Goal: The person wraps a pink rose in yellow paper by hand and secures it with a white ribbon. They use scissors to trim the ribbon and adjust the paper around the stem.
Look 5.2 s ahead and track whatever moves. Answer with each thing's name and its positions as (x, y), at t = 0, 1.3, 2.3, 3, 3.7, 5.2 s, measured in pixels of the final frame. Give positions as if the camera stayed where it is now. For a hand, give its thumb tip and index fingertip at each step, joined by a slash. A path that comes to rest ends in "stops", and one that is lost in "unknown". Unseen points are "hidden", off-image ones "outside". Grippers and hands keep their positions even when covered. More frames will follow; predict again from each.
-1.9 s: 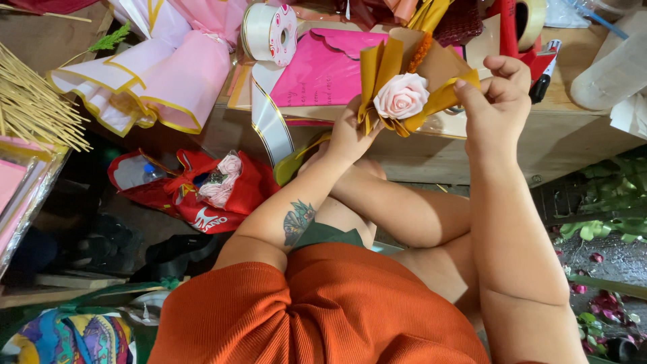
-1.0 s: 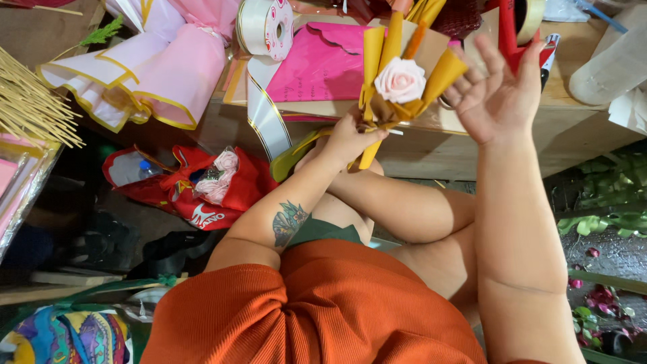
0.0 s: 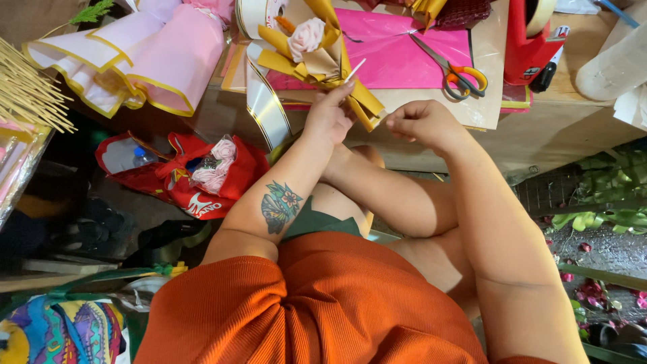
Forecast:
pink rose bouquet in yellow paper: (319, 59) (310, 37) (406, 68) (376, 70) (374, 75) (384, 84)
left hand: (356, 79)/(341, 80) (338, 63)/(323, 52) (378, 114)/(371, 84) (375, 112)/(363, 81) (382, 108)/(372, 103) (381, 106)/(376, 108)
right hand: (389, 124)/(387, 123) (376, 113)/(382, 121) (479, 70)/(508, 24) (480, 59)/(486, 54) (404, 98)/(405, 100) (415, 84)/(410, 94)

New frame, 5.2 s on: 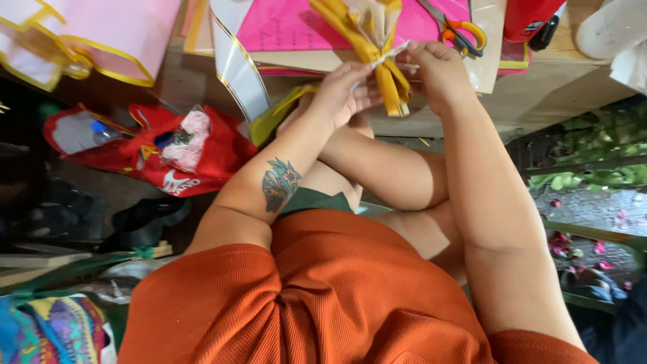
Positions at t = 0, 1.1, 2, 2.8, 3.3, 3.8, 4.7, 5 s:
pink rose bouquet in yellow paper: (374, 42) (353, 20) outside (376, 15) (402, 29) (408, 32) (407, 35) (405, 37)
left hand: (370, 68)/(365, 71) (363, 42)/(367, 50) (354, 30)/(364, 20) (376, 59)/(370, 43) (379, 70)/(372, 54) (364, 76)/(367, 71) (358, 77)/(360, 72) (363, 77)/(354, 67)
right hand: (410, 42)/(403, 54) (396, 93)/(397, 90) (366, 83)/(355, 76) (394, 60)/(409, 71) (410, 70)/(409, 47) (453, 58)/(502, 2) (509, 11)/(512, 13) (502, 16)/(507, 7)

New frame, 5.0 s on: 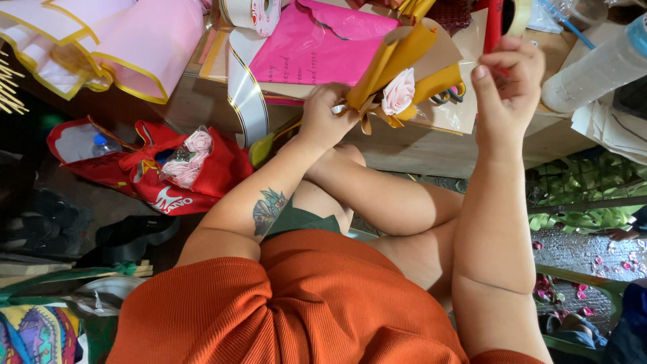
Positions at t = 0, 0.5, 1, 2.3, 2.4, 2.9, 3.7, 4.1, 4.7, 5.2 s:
pink rose bouquet in yellow paper: (400, 79) (382, 75) (385, 82) (396, 59) (398, 63) (367, 74) (364, 80) (363, 81) (371, 82) (371, 81)
left hand: (362, 109)/(355, 100) (333, 97)/(329, 85) (328, 92)/(331, 80) (371, 104)/(363, 94) (369, 107)/(360, 97) (359, 98)/(367, 104) (354, 114)/(355, 112) (353, 113)/(353, 111) (355, 117)/(350, 120) (348, 110)/(352, 107)
right hand: (479, 67)/(484, 61) (415, 90)/(431, 81) (412, 91)/(417, 99) (420, 80)/(423, 68) (462, 68)/(472, 43) (438, 82)/(440, 70) (392, 94)/(393, 101) (384, 97)/(390, 107) (391, 92)/(396, 103) (382, 104)/(391, 115)

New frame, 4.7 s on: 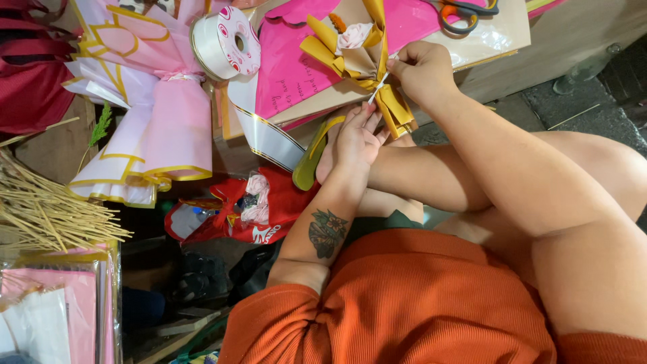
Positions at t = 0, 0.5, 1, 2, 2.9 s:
pink rose bouquet in yellow paper: (364, 61) (362, 61) (375, 59) (391, 34) (402, 24)
left hand: (367, 103)/(364, 107) (355, 100)/(360, 93) (380, 112)/(376, 101) (394, 118)/(386, 97) (386, 114)/(377, 93)
right hand: (389, 61)/(399, 70) (384, 81)/(398, 89) (391, 98)/(396, 96) (392, 65)/(387, 50) outside/(416, 2)

